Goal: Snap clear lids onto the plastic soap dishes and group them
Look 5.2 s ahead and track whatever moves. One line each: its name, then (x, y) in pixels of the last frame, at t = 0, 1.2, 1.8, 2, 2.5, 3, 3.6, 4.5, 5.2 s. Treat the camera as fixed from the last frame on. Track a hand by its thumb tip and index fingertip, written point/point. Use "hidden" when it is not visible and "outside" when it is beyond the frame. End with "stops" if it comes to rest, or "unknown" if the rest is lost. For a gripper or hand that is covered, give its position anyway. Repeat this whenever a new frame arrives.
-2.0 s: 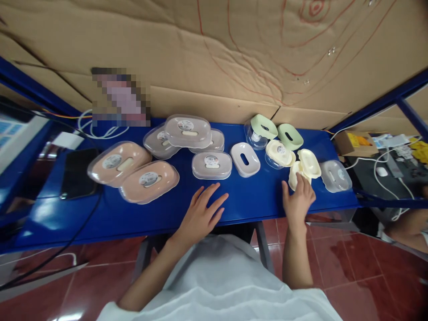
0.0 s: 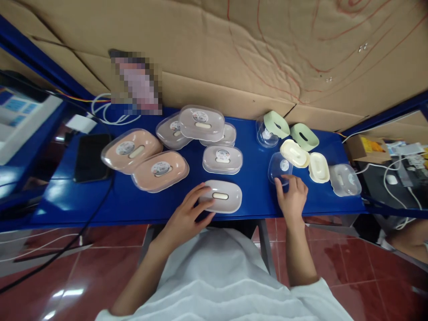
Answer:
grey soap dish with clear lid: (223, 160) (238, 161) (251, 148) stops
lilac slotted soap dish: (221, 196) (205, 187) (209, 160) stops
clear lid with sticker: (281, 169) (205, 185) (208, 158) stops
green slotted soap dish: (276, 125) (276, 125) (277, 123) (281, 131) (230, 190) (233, 187) (238, 184) (225, 197) (221, 191)
cream soap dish insert: (295, 153) (295, 153) (295, 153) (295, 153) (296, 157) (270, 187) (239, 188) (225, 198) (222, 191)
left hand: (210, 210)/(216, 203) (199, 208)/(209, 200) (215, 202)/(222, 187) (216, 208)/(223, 197) (221, 209)/(229, 201) (225, 211)/(230, 200) (228, 205)/(236, 195) (212, 213)/(223, 206) (210, 208)/(219, 200)
right hand: (275, 177)/(281, 175) (244, 186)/(240, 172) (276, 142)/(278, 129) (280, 144)/(279, 138) (285, 175)/(292, 159) (283, 188)/(277, 189) (247, 199)/(247, 181) (232, 214)/(223, 204) (276, 140)/(280, 133)

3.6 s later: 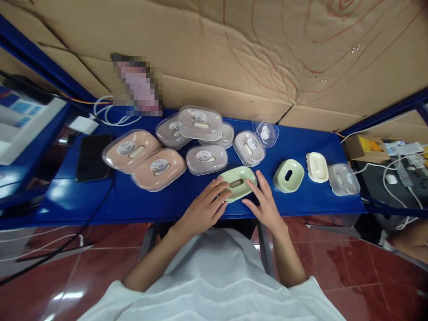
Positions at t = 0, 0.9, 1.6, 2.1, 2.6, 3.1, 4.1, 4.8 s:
green slotted soap dish: (236, 184) (223, 197) (219, 191) (221, 192) (219, 193) (171, 169) (159, 152) (159, 152)
cream soap dish insert: (237, 187) (223, 197) (219, 191) (220, 192) (218, 194) hidden hidden hidden
green slotted soap dish: (289, 176) (289, 176) (289, 176) (289, 176) (289, 176) (289, 176) (289, 176) (255, 181)
cream soap dish insert: (317, 167) (317, 167) (317, 167) (317, 167) (317, 167) (317, 167) (247, 191) (217, 198)
clear lid with sticker: (266, 133) (266, 133) (266, 133) (243, 173) (220, 191) (173, 169) (160, 150) (160, 150)
left hand: (226, 204)/(233, 195) (210, 213)/(221, 205) (209, 207)/(217, 199) (208, 206)/(211, 188) (208, 206)/(204, 180) (164, 188)/(156, 170) (237, 217)/(246, 207) (205, 211)/(213, 203)
right hand: (245, 199)/(245, 180) (230, 214)/(221, 203) (273, 140)/(278, 133) (245, 179)/(248, 156) (222, 210)/(211, 199) (233, 195)/(233, 177) (283, 182)/(282, 169) (256, 200)/(251, 188)

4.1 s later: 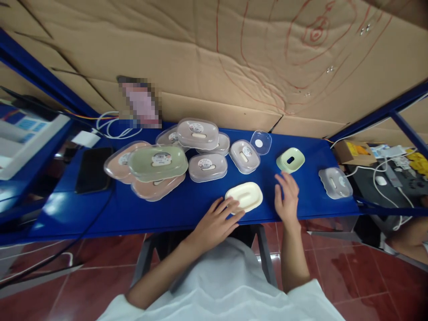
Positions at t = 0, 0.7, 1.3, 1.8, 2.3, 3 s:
green slotted soap dish: (291, 160) (249, 186) (207, 201) (213, 202) (223, 198) (231, 193)
cream soap dish insert: (244, 197) (213, 205) (212, 200) (217, 202) (225, 199) hidden
clear lid with sticker: (261, 143) (261, 143) (261, 143) (281, 161) (260, 181) (236, 191)
left hand: (236, 223)/(244, 212) (204, 219)/(211, 210) (202, 217)/(209, 209) (208, 218)/(215, 211) (213, 215)/(221, 206) (211, 215)/(212, 194)
right hand: (278, 187)/(276, 174) (253, 205)/(247, 193) (236, 205)/(223, 200) (288, 169)/(285, 163) (260, 197)/(262, 181) (238, 207)/(235, 191)

